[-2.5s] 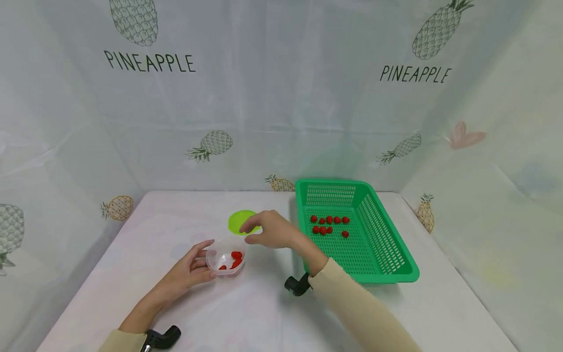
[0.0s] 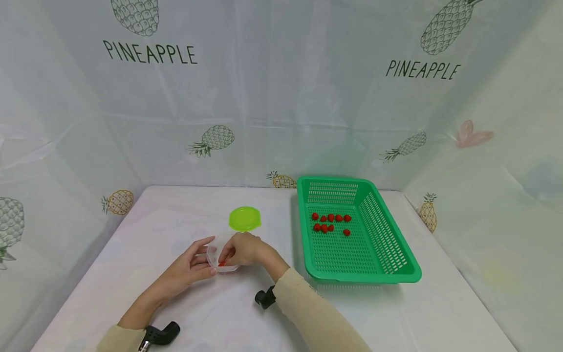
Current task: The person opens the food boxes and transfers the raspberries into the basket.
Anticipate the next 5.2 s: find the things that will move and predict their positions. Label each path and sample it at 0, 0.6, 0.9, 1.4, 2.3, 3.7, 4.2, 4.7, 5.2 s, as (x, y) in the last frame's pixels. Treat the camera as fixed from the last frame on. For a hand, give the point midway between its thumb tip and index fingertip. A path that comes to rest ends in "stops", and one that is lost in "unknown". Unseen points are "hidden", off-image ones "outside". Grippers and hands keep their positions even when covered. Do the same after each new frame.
red raspberry: (222, 263) (222, 262) (221, 262) (225, 257) (271, 206) (339, 221) (340, 225) stops
right hand: (222, 267) (222, 268) (222, 267) (225, 260) (273, 210) (344, 223) (344, 227) (345, 227) (340, 215)

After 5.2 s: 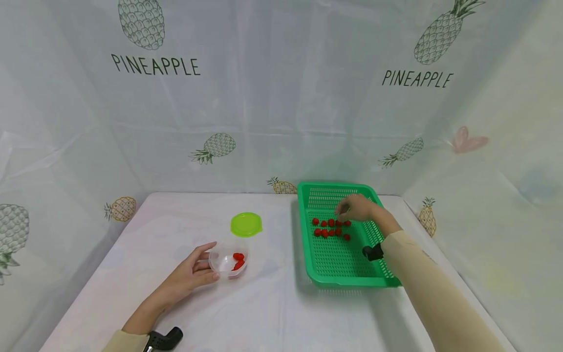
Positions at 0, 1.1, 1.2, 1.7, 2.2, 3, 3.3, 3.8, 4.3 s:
red raspberry: (236, 268) (236, 268) (236, 268) (236, 268) (236, 268) (234, 268) (233, 269) (234, 267) (234, 251)
right hand: (340, 219) (249, 234) (244, 238) (235, 255) (232, 264) (233, 269) (234, 272) (233, 268) (232, 252)

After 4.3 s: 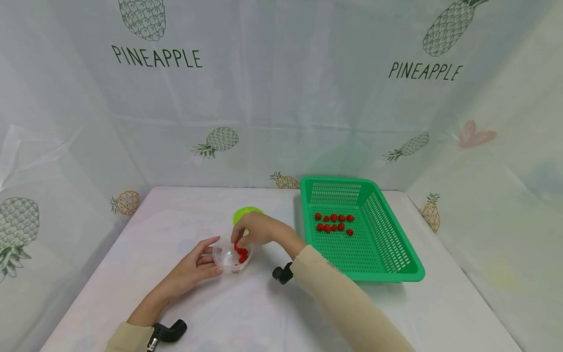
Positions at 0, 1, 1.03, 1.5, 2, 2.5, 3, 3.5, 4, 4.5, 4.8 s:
red raspberry: (237, 246) (330, 207) (333, 206) (352, 218) (356, 225) (354, 228) stops
right hand: (235, 248) (332, 208) (335, 207) (356, 216) (359, 225) (358, 230) (358, 222) (324, 205) (265, 223) (237, 248) (235, 256)

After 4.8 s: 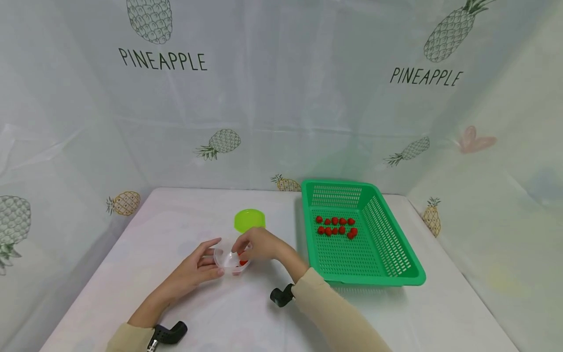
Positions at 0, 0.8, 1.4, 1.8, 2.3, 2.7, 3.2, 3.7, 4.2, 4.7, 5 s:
red raspberry: hidden hidden hidden hidden (238, 264) (241, 247) (296, 214) (317, 218) (321, 224) (324, 229) (324, 232)
right hand: (236, 257) (233, 270) (233, 272) (234, 272) (233, 268) (240, 247) (295, 218) (318, 219) (323, 226) (325, 231) (326, 235)

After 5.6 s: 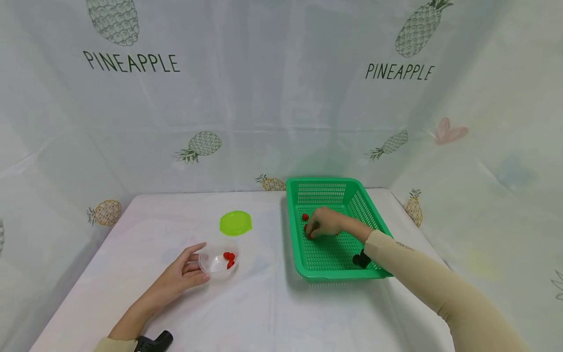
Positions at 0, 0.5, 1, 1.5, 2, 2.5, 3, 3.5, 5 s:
right hand: (311, 238) (311, 230) (286, 217) (242, 228) (224, 251) (222, 260) (224, 260) (226, 266) (223, 266)

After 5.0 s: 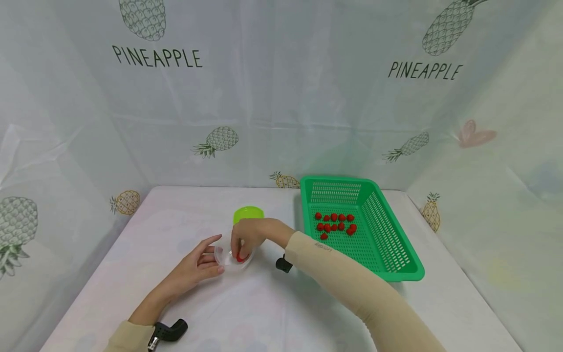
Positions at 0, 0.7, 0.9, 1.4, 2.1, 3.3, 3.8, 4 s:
red raspberry: (241, 259) (263, 222) (284, 214) (329, 219) (332, 229) (337, 234) stops
right hand: (238, 260) (263, 224) (285, 217) (331, 222) (335, 233) (335, 229) (302, 214) (278, 221)

